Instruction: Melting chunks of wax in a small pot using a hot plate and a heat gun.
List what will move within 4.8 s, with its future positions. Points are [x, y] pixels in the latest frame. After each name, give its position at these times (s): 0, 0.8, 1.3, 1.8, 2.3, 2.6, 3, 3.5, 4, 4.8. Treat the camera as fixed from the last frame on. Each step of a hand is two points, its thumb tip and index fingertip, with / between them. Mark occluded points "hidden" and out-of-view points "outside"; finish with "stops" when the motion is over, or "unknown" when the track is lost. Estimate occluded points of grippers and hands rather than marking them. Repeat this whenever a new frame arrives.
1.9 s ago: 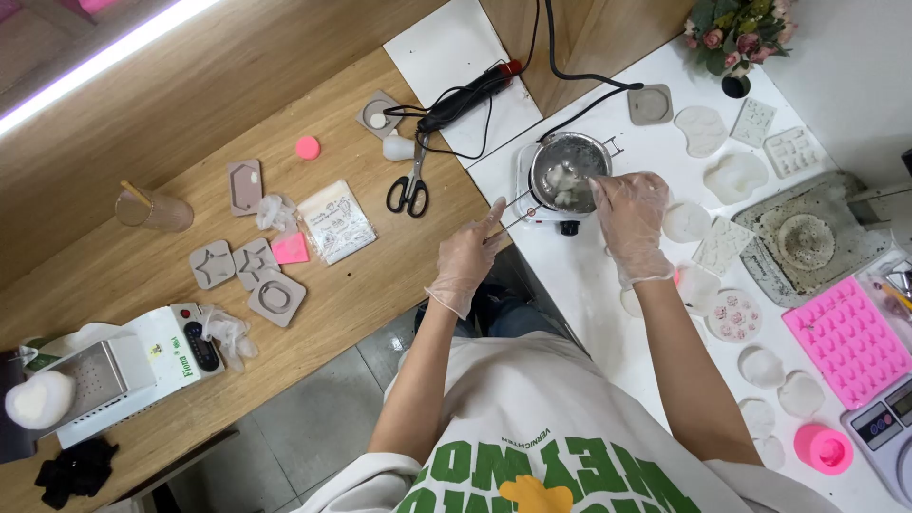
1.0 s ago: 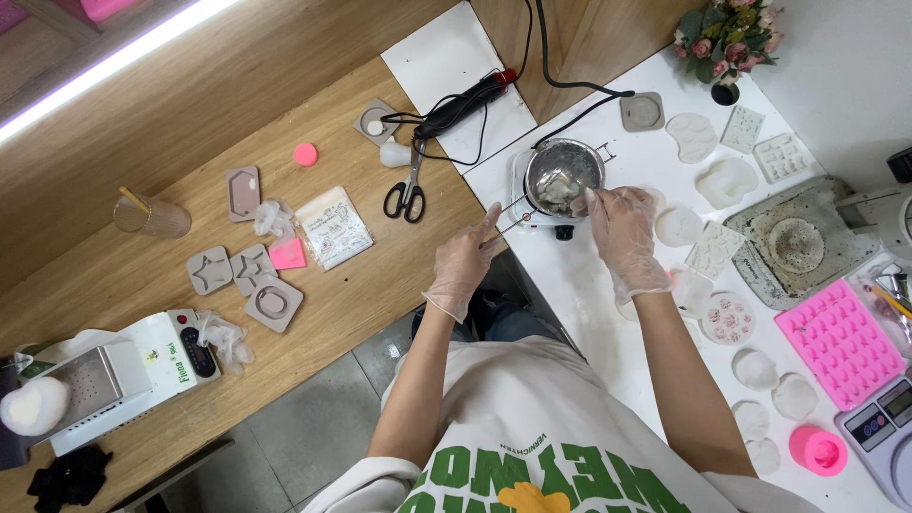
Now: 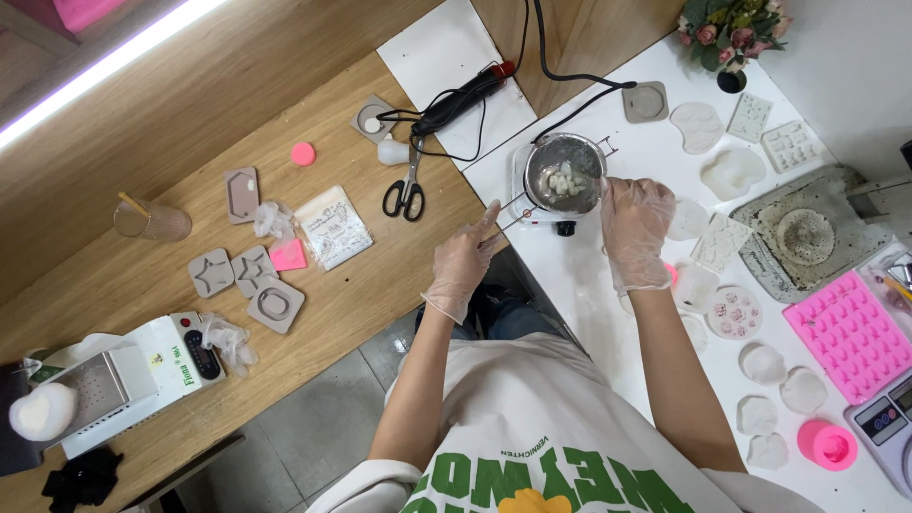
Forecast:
thin metal stirring spoon: [590, 178] [585, 169] [581, 158] [574, 164] [574, 158] [580, 172] [581, 181] [566, 173] [567, 167] [589, 165]
right hand: [600, 181]/[606, 188] [593, 174]/[598, 172] [590, 158]/[591, 159] [584, 156]/[584, 161] [582, 154]/[585, 155] [588, 173]/[591, 169] [590, 167]/[594, 166] [573, 169]/[578, 171] [579, 165]/[582, 163] [599, 165]/[599, 165]

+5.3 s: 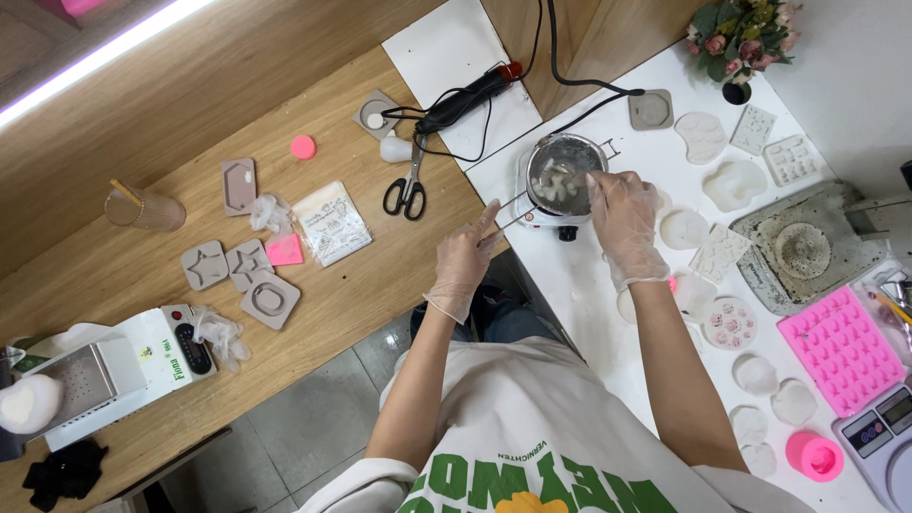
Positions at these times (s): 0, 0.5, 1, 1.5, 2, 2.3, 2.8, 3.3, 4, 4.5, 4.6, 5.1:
thin metal stirring spoon: [580, 177] [587, 177] [598, 166] [599, 152] [604, 160] [603, 162] [593, 156] [604, 170] [608, 171] [598, 158] [608, 174] [607, 168]
left hand: [501, 241]/[496, 202] [499, 244]/[498, 202] [519, 223]/[521, 184] [522, 222]/[525, 188] [523, 220]/[526, 190] [524, 222]/[527, 191] stops
right hand: [589, 182]/[590, 181] [596, 182]/[604, 180] [628, 170]/[622, 174] [619, 143]/[618, 154] [627, 143]/[623, 161] [628, 150]/[620, 164] [626, 152]/[611, 159] [624, 167]/[623, 171] [637, 171]/[627, 175] [631, 164]/[622, 171] [643, 181]/[640, 196] [644, 180]/[641, 190]

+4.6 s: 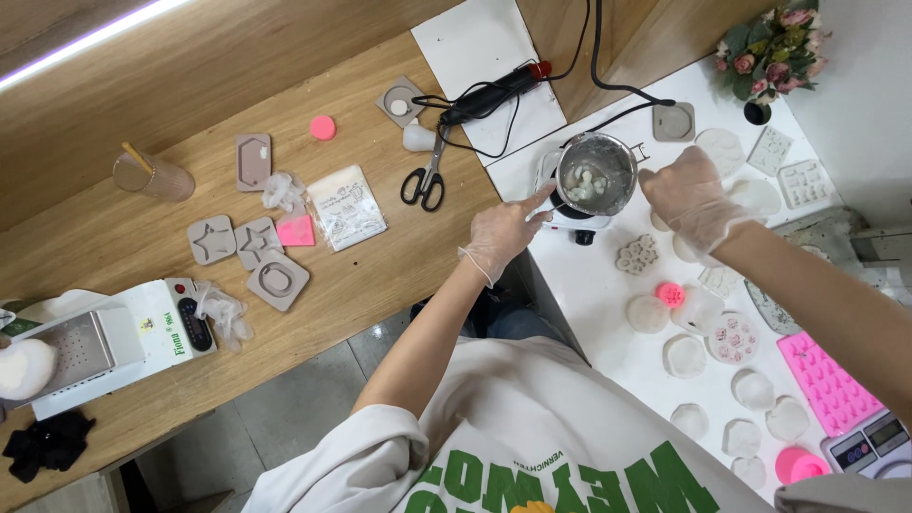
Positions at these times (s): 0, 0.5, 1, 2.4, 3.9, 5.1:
thin metal stirring spoon: [633, 172] [633, 166] [634, 185] [621, 155] [634, 166] [635, 175]
right hand: [668, 182]/[663, 197] [669, 181]/[666, 191] [673, 200]/[670, 209] [653, 164]/[646, 169] [668, 172]/[662, 183] [676, 178]/[672, 187]

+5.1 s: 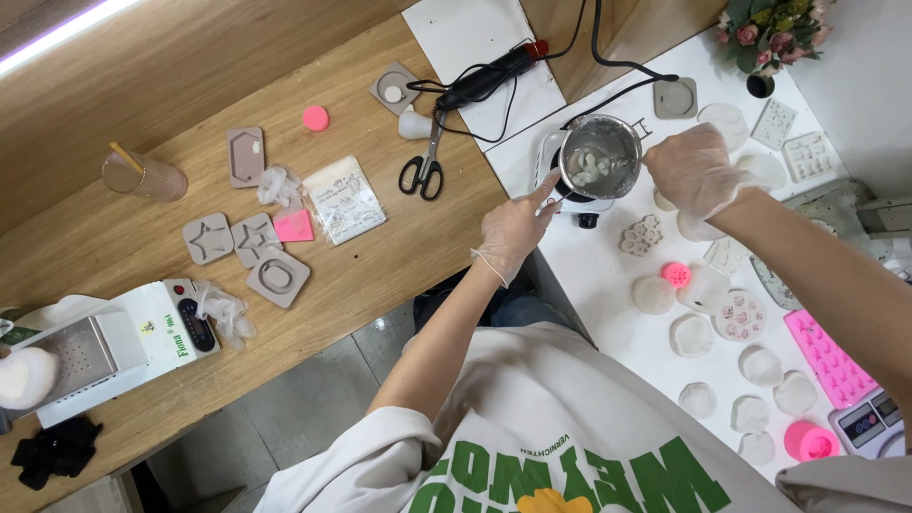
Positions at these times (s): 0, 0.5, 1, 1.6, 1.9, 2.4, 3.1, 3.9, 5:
thin metal stirring spoon: [636, 160] [633, 142] [625, 136] [626, 146] [627, 152] [630, 138] [633, 134] [638, 137] [639, 151]
left hand: [559, 207]/[559, 174] [575, 214]/[559, 222] [577, 213]/[563, 228] [582, 209]/[566, 229] stops
right hand: [677, 162]/[673, 171] [668, 150]/[657, 155] [660, 145]/[651, 152] [663, 152]/[658, 164] [665, 158]/[661, 170] [663, 149]/[655, 153] [674, 158]/[672, 164] [679, 157]/[677, 162] [675, 170]/[676, 180]

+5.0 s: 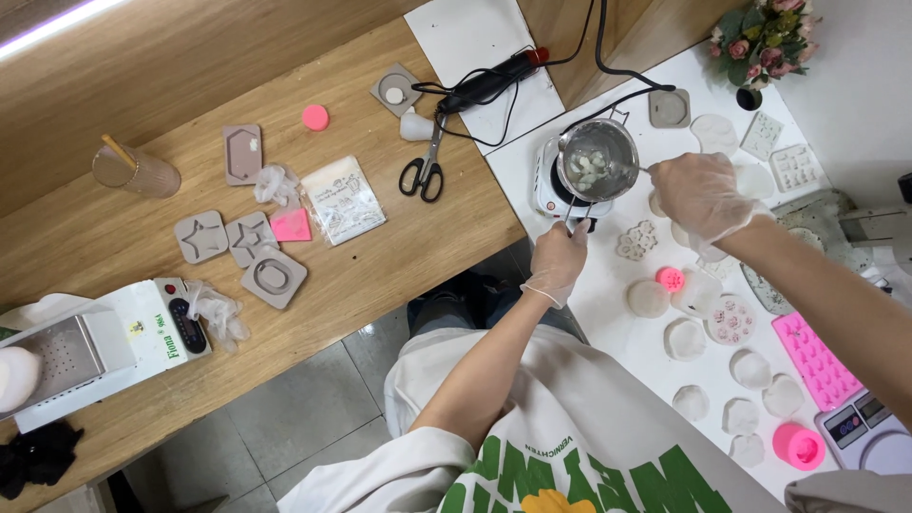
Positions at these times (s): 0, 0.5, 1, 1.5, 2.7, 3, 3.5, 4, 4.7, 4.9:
thin metal stirring spoon: [638, 168] [637, 168] [638, 156] [634, 157] [637, 181] [631, 178] [623, 148] [620, 176] [625, 158] [624, 135]
left hand: [587, 223]/[571, 242] [584, 225]/[570, 247] [583, 225]/[570, 247] [585, 226]/[571, 245] [579, 225]/[566, 246] [578, 226]/[564, 247] [576, 230]/[561, 244] [560, 225]/[533, 223] [530, 181]/[545, 156] [527, 180]/[542, 155]
right hand: [674, 188]/[675, 197] [677, 193]/[683, 191] [680, 183]/[679, 172] [672, 184]/[673, 185] [674, 197]/[666, 188] [676, 194]/[676, 196] [655, 164]/[646, 167] [653, 175]/[654, 182] [648, 142]/[650, 156] [648, 122]/[651, 134]

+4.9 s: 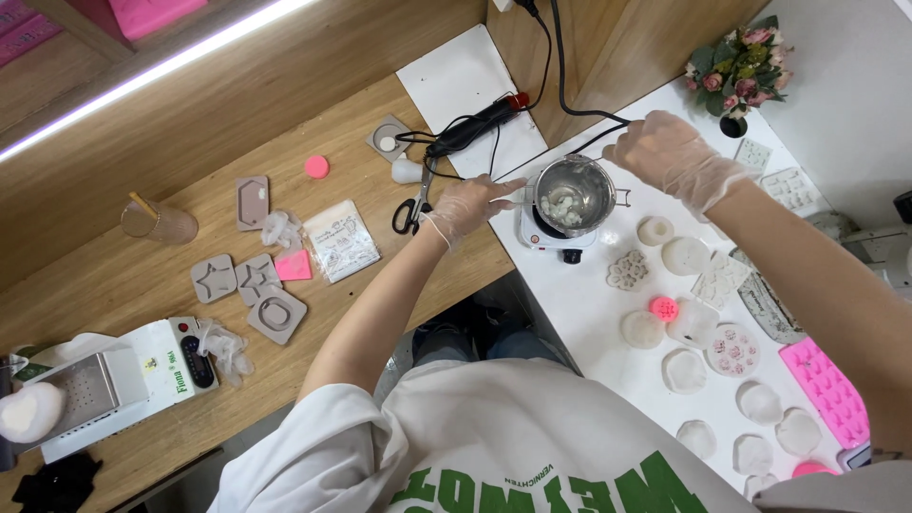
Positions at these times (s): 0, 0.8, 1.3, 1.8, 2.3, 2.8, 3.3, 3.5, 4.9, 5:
thin metal stirring spoon: [597, 160] [602, 169] [588, 156] [571, 176] hidden hidden hidden [561, 186] [569, 168] [561, 178]
left hand: [511, 206]/[525, 182] [514, 209]/[526, 183] [514, 208]/[528, 182] [508, 199]/[526, 179] [498, 193]/[528, 174] [496, 189]/[530, 171] stops
right hand: [618, 146]/[621, 157] [622, 181]/[622, 188] [615, 164]/[614, 180] [585, 165]/[582, 180] [574, 178]/[576, 192] [581, 170]/[577, 179] [577, 169]/[575, 183] [571, 165]/[572, 180] [586, 158]/[587, 177] [584, 164]/[583, 180]

